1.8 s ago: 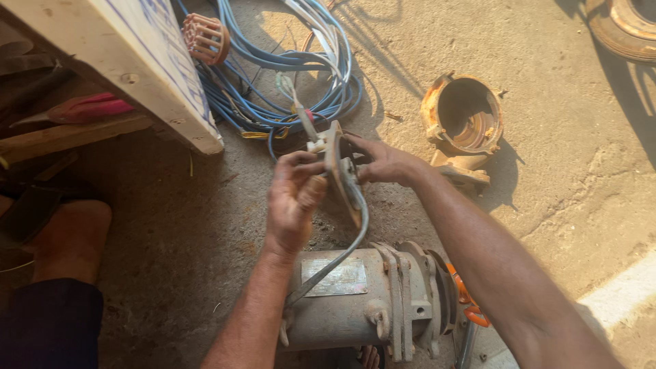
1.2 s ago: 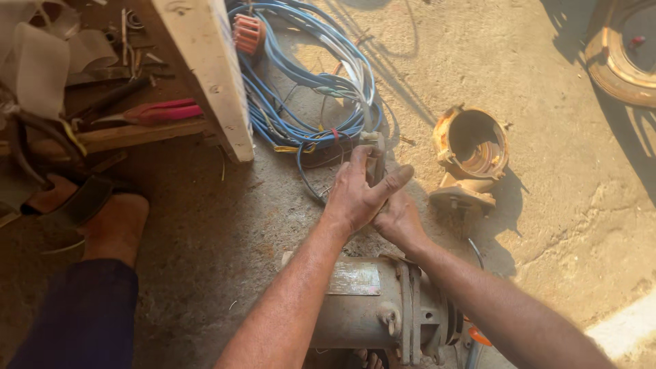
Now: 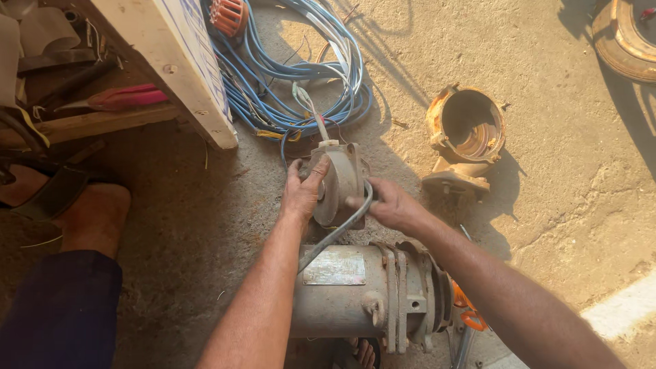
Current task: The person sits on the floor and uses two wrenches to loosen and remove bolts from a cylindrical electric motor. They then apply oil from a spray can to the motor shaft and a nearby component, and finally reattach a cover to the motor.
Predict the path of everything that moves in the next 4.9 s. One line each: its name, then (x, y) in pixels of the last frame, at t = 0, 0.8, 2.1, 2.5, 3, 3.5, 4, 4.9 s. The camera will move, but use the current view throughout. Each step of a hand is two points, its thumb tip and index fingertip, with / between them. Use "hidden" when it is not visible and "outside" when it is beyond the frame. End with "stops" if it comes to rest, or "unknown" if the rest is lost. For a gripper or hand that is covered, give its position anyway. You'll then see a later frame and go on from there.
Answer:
grey metal motor end cover: (336, 184) (292, 191) (337, 175) (329, 170) (249, 179) (255, 184) stops
grey flat motor cable: (352, 220) (282, 315) stops
left hand: (323, 159)/(296, 158) (291, 154)/(242, 154) (274, 224)/(229, 201) (267, 225)/(224, 202) (263, 225)/(212, 204) (221, 242)/(191, 233) (250, 228)/(250, 195) (260, 218)/(247, 181)
right hand: (349, 203)/(347, 193) (357, 200)/(353, 188) (361, 133)/(351, 145) (351, 145)/(358, 157) (270, 198)/(261, 182) (338, 290)/(339, 257) (347, 268)/(363, 257) (482, 320)/(506, 309)

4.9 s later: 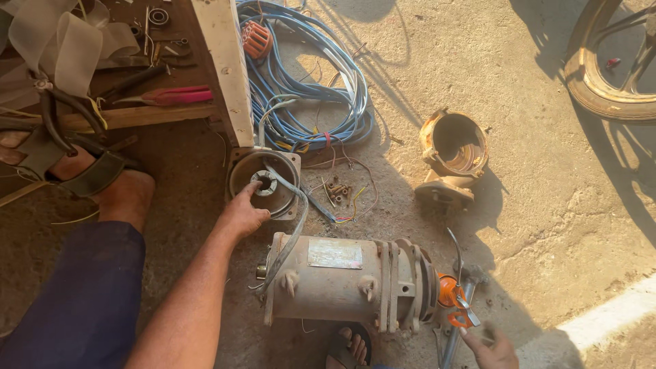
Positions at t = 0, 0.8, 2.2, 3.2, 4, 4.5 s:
orange oil can with spout: (451, 294) (466, 230) (327, 197) (326, 196) (483, 257) (507, 293)
left hand: (266, 214)/(257, 181) (268, 218)/(265, 188) (274, 213)/(260, 186) (275, 213)/(259, 186) (278, 207)/(259, 188) (273, 211)/(258, 183)
right hand: (461, 328)/(483, 321) (487, 273)/(491, 253) (342, 206)/(349, 204) (340, 203)/(346, 199) (528, 292)/(506, 283) (541, 321)/(522, 311)

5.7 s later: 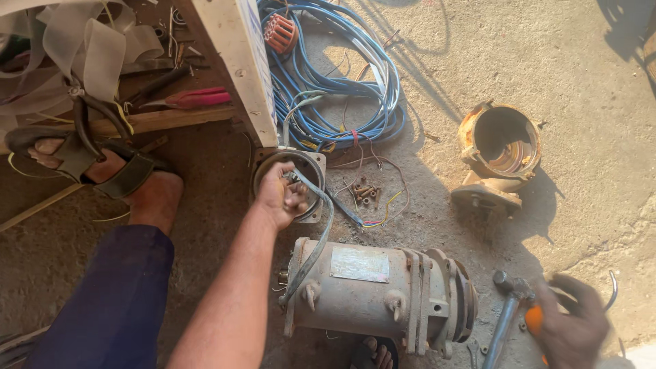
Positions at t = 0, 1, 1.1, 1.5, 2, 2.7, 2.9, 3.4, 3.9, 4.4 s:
dirty brown rag: hidden hidden hidden hidden hidden outside outside outside (262, 349) (262, 349)
left hand: (289, 165)/(299, 180) (265, 192)/(278, 191) (272, 183)/(272, 185) (256, 187)/(267, 185) (271, 202)/(279, 194) (239, 269)/(218, 236) (214, 350)/(202, 318) (271, 334)/(259, 339) (267, 205)/(255, 191) (324, 122)/(284, 102)
right hand: (539, 284)/(554, 280) (411, 257)/(417, 236) (413, 259)/(418, 238) (415, 258)/(419, 239) (414, 254)/(419, 234) (409, 247)/(415, 235) (415, 247)/(421, 238) (416, 253)/(419, 238) (421, 243)/(424, 230) (421, 248)/(423, 232)

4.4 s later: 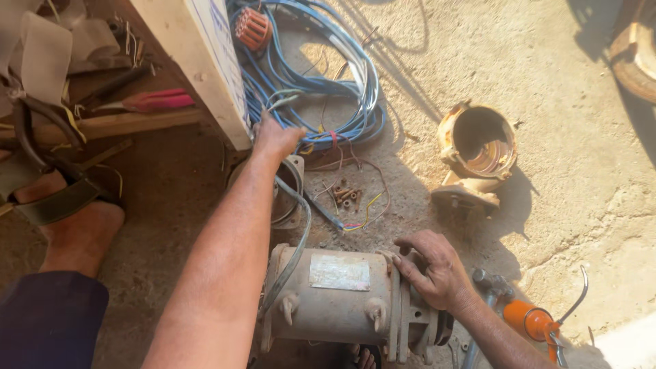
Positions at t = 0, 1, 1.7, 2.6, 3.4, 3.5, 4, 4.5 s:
grey metal motor end cover: (281, 191) (296, 206) (272, 328) (279, 311) (261, 337) (259, 341) (220, 279) (251, 285)
grey flat motor cable: (305, 231) (328, 253) outside outside outside outside outside outside
coil of blue cable: (313, 77) (313, 77) (323, 199) (106, 335) outside outside (69, 326) (161, 275)
left hand: (302, 131)/(261, 110) (314, 132)/(313, 154) (408, 160)/(345, 191) (275, 294)/(284, 259) (297, 335)/(331, 294) (289, 337)/(325, 298) (199, 282)/(200, 238) (221, 282)/(239, 250)
right hand: (400, 262)/(401, 245) (403, 263)/(403, 248) (393, 302)/(392, 277) outside outside outside outside (15, 352)/(66, 329)

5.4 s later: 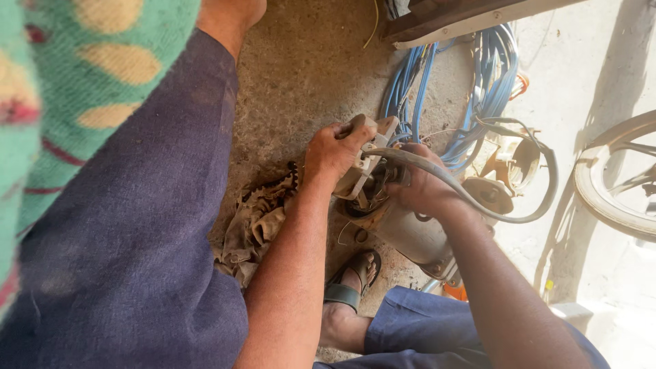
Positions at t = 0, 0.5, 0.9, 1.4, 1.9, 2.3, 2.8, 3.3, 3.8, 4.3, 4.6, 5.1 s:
grey metal motor end cover: (365, 156) (366, 156) (369, 147) (369, 151) (363, 153) (365, 159) (357, 169) (354, 164) (337, 157) (330, 163) (337, 163) (340, 168)
grey flat motor cable: (477, 205) (477, 205) (477, 205) (477, 205) (477, 205) (477, 205) (477, 205) (478, 173) (457, 191) stops
grey cylindrical electric motor: (415, 231) (415, 231) (415, 231) (415, 231) (415, 231) (415, 231) (415, 231) (415, 231) (426, 219) (423, 221) (426, 216) (422, 212)
left hand: (371, 131)/(356, 132) (372, 137)/(357, 127) (374, 136)/(357, 123) (371, 137)/(354, 124) (369, 132)/(361, 124) (369, 139)/(361, 128) (374, 132)/(356, 137) (370, 139)/(352, 133) (355, 131)/(341, 131) (348, 134)/(336, 142) (354, 139)/(341, 134) (356, 133)/(350, 136)
right hand: (383, 192)/(393, 153) (384, 207)/(391, 191) (400, 200)/(398, 189) (386, 184)/(389, 170) (382, 166)/(377, 160) (393, 200)/(377, 187) (401, 168)/(384, 150) (428, 170)/(397, 159) (401, 221)/(392, 199) (389, 198)/(396, 205) (394, 198)/(395, 194) (386, 209)/(399, 199)

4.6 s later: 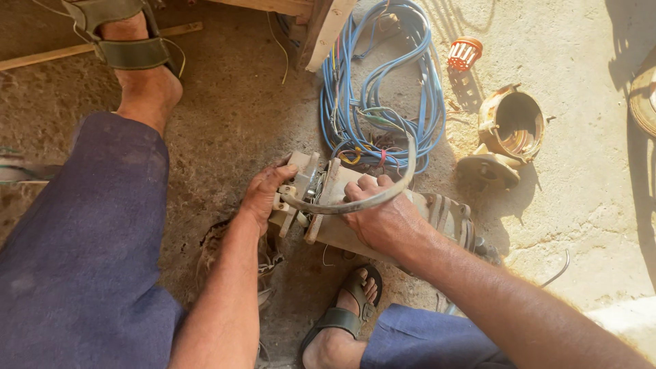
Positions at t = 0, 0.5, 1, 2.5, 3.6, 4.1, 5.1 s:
grey metal motor end cover: (293, 193) (299, 196) (307, 195) (310, 201) (317, 204) (316, 206) (295, 201)
grey flat motor cable: (379, 198) (379, 198) (379, 198) (379, 198) (400, 220) (397, 228) (370, 222)
grey cylindrical electric motor: (387, 217) (384, 217) (382, 217) (374, 219) (357, 216) (357, 216) (366, 218)
left hand: (291, 169)/(294, 162) (295, 162)/(303, 161) (302, 163)/(304, 161) (302, 169)/(307, 158) (318, 176)/(316, 157) (308, 177)/(306, 168) (333, 182)/(326, 164)
right hand: (345, 212)/(349, 206) (339, 226)/(352, 211) (335, 229)/(342, 200) (342, 209)/(346, 188) (371, 192)/(380, 236) (363, 197)/(353, 241) (400, 235)/(416, 205)

